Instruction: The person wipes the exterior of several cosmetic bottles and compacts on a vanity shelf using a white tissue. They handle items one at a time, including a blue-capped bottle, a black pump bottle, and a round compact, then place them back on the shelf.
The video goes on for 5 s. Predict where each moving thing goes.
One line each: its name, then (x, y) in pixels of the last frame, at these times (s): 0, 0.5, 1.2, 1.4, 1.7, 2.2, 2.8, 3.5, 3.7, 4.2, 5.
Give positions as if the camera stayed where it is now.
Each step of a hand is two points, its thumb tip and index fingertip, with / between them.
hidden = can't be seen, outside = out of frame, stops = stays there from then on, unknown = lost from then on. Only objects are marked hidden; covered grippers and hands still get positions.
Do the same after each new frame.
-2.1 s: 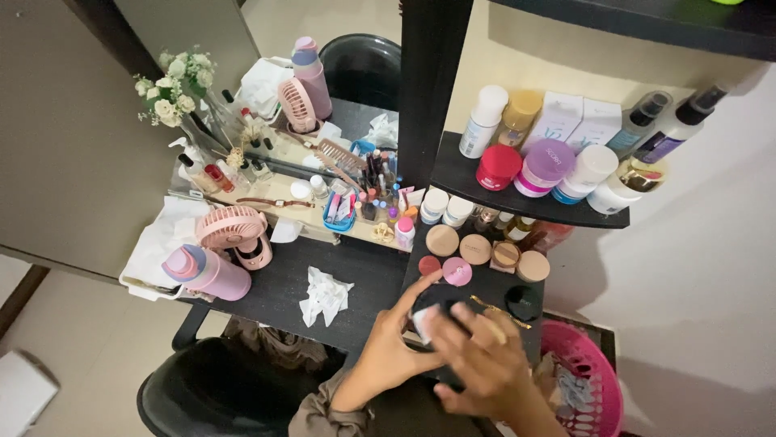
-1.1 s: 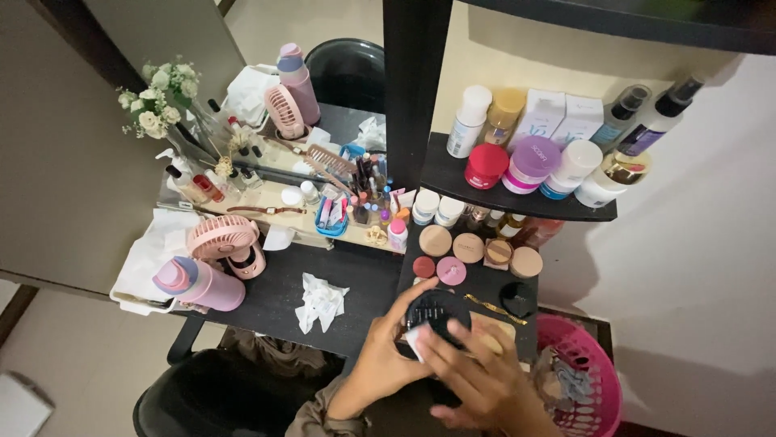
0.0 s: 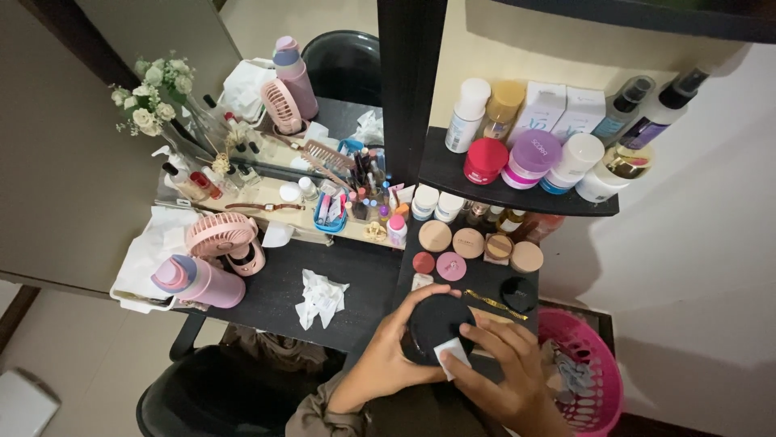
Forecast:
small folded white tissue: (452, 357) (452, 352) (444, 333) (443, 354) (424, 355) (423, 359) (407, 339) (422, 313) (440, 300) (434, 313) (453, 324)
left hand: (460, 365)/(451, 288) (459, 361)/(449, 284) (458, 366)/(448, 288) (454, 362)/(447, 286) (450, 356)/(444, 287) (446, 349)/(436, 281) (434, 343)/(441, 282) (458, 372)/(425, 262) (461, 374)/(426, 259) (458, 366)/(433, 262) (459, 367)/(450, 274)
right hand: (450, 364)/(444, 355) (447, 352)/(443, 349) (445, 360)/(441, 333) (442, 359)/(436, 349) (440, 355)/(421, 351) (438, 382)/(422, 358) (429, 365)/(411, 344) (442, 331)/(427, 305) (454, 323)/(443, 295) (466, 338)/(444, 315) (472, 319)/(447, 322)

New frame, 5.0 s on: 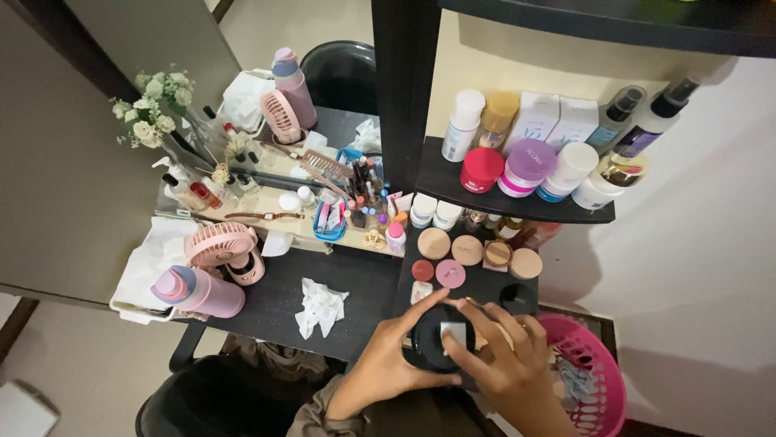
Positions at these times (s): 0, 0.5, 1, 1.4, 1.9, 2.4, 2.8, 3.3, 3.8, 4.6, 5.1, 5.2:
round matte black compact: (439, 337) (438, 341) (431, 341) (432, 348) (468, 334) (459, 329) (454, 322) (445, 332) (444, 347) (446, 350) (467, 340) (465, 339)
small folded white tissue: (453, 335) (453, 335) (441, 354) (445, 351) (499, 318) (469, 316) (467, 345) (470, 344) (450, 322) (449, 318) (482, 321) (475, 315)
left hand: (461, 380)/(450, 285) (458, 384)/(451, 290) (451, 388)/(441, 291) (453, 401)/(449, 305) (452, 356)/(457, 315) (445, 352)/(451, 316) (437, 342)/(442, 317) (419, 340)/(443, 307) (436, 332)/(447, 299) (436, 325)/(453, 306) (450, 341)/(461, 307) (453, 338)/(470, 306)
right hand: (472, 330)/(448, 333) (470, 332)/(449, 334) (461, 371)/(445, 351) (457, 373)/(449, 346) (492, 333)/(502, 318) (465, 350)/(471, 325) (474, 359)/(464, 343) (486, 359)/(474, 346) (473, 329)/(454, 317) (444, 381)/(456, 317) (479, 365)/(477, 318) (486, 356)/(477, 311)

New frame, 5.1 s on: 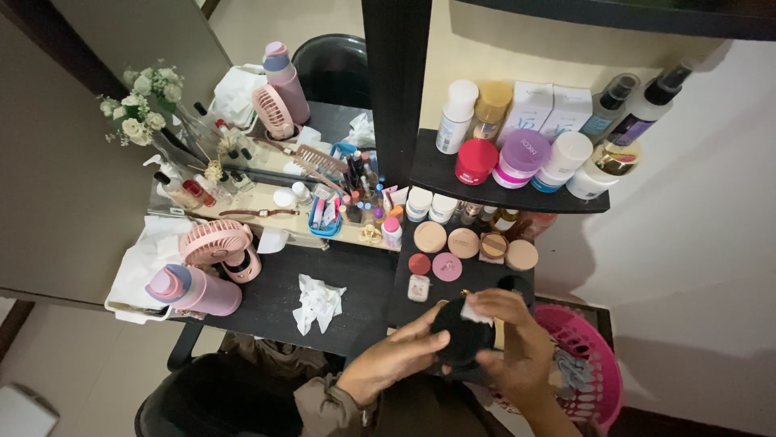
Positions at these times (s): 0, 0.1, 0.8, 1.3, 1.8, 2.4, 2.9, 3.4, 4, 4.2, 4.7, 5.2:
round matte black compact: (462, 331) (459, 330) (452, 330) (447, 332) (445, 334) (453, 316) (443, 306) (466, 278) (490, 275) stops
small folded white tissue: (475, 312) (469, 306) (468, 309) (463, 326) (460, 332) (431, 339) (521, 335) (600, 330) (591, 337) (574, 327) (528, 293) (532, 294)
left hand: (445, 333)/(456, 299) (447, 329)/(464, 297) (441, 328)/(458, 314) (442, 332)/(467, 316) (440, 334)/(457, 303) (442, 310)/(442, 306) (432, 302)/(443, 289) (457, 272)/(462, 258) (482, 269)/(479, 262) (492, 279)/(481, 261) (490, 279)/(482, 256) (484, 281)/(482, 267)
right hand: (473, 356)/(471, 309) (480, 346)/(471, 302) (457, 361)/(474, 313) (452, 364)/(467, 330) (455, 357)/(464, 335) (445, 362)/(441, 361) (493, 336)/(492, 330) (603, 340)/(605, 332) (597, 349)/(598, 339) (583, 336)/(584, 328) (533, 295)/(530, 294) (534, 294)/(532, 292)

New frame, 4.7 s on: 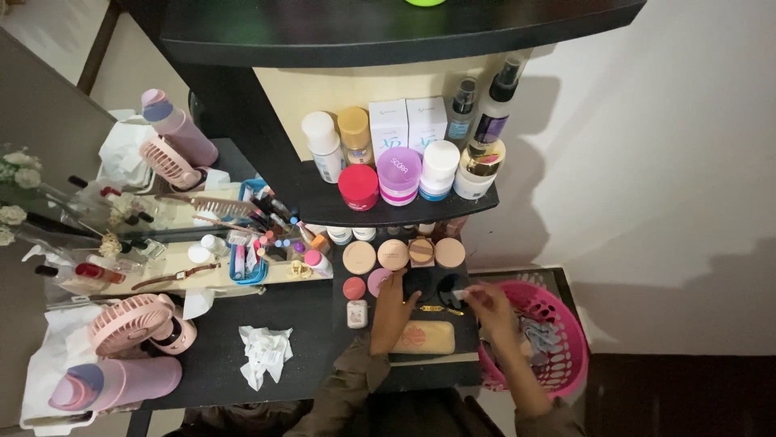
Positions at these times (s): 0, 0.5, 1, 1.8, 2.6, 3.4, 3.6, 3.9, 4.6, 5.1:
small folded white tissue: (461, 294) (467, 292) (461, 294) (404, 330) (306, 403) (369, 395) (405, 376) (450, 346) (462, 292) (457, 295)
glossy black PIXY compact: (453, 289) (453, 289) (456, 294) (397, 330) (330, 379) (365, 370) (398, 362) (436, 347) (452, 292) (447, 291)
left hand: (420, 291)/(409, 268) (413, 296)/(409, 281) (414, 300)/(411, 286) (370, 297)/(416, 288) (264, 360)/(348, 325) (316, 340)/(402, 341) (361, 324)/(429, 332) (404, 317)/(447, 322) (360, 328)/(345, 304) (368, 323)/(350, 308)
right hand: (465, 295)/(463, 293) (468, 292)/(467, 290) (451, 297)/(471, 275) (394, 342)/(407, 315) outside/(305, 418) (384, 426)/(365, 410) (414, 402)/(399, 387) (462, 369)/(448, 354) (466, 309)/(460, 296) (463, 315)/(454, 299)

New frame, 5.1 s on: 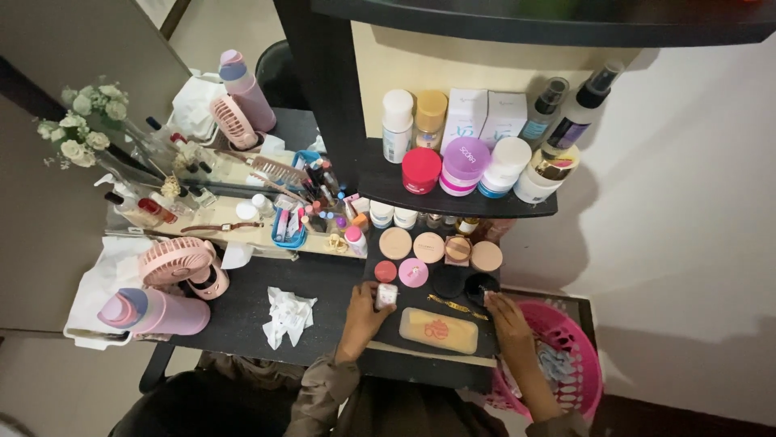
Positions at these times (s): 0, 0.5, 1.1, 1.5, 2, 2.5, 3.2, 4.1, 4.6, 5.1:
small folded white tissue: (489, 295) (489, 288) (413, 321) (333, 355) hidden hidden hidden hidden (466, 352) (468, 357)
small white earbud-style case: (386, 296) (381, 294) (359, 330) (356, 343) (354, 350) (351, 360) (366, 357) (351, 316) (376, 299) (377, 293)
left hand: (395, 306)/(380, 288) (386, 298)/(383, 285) (323, 316)/(366, 299) (317, 331)/(374, 315) (328, 336)/(374, 313) (341, 326)/(374, 339) (341, 315)/(382, 339) (319, 295)/(363, 303) (390, 298)/(370, 292) (391, 285)/(365, 287)
right hand: (491, 317)/(486, 298) (497, 297)/(493, 285) (375, 382)/(355, 358) (350, 389)/(339, 374) (360, 389)/(347, 376) (362, 398)/(355, 379) (349, 400)/(344, 365) (402, 377)/(391, 362) (471, 356)/(466, 352) (469, 361)/(462, 357)

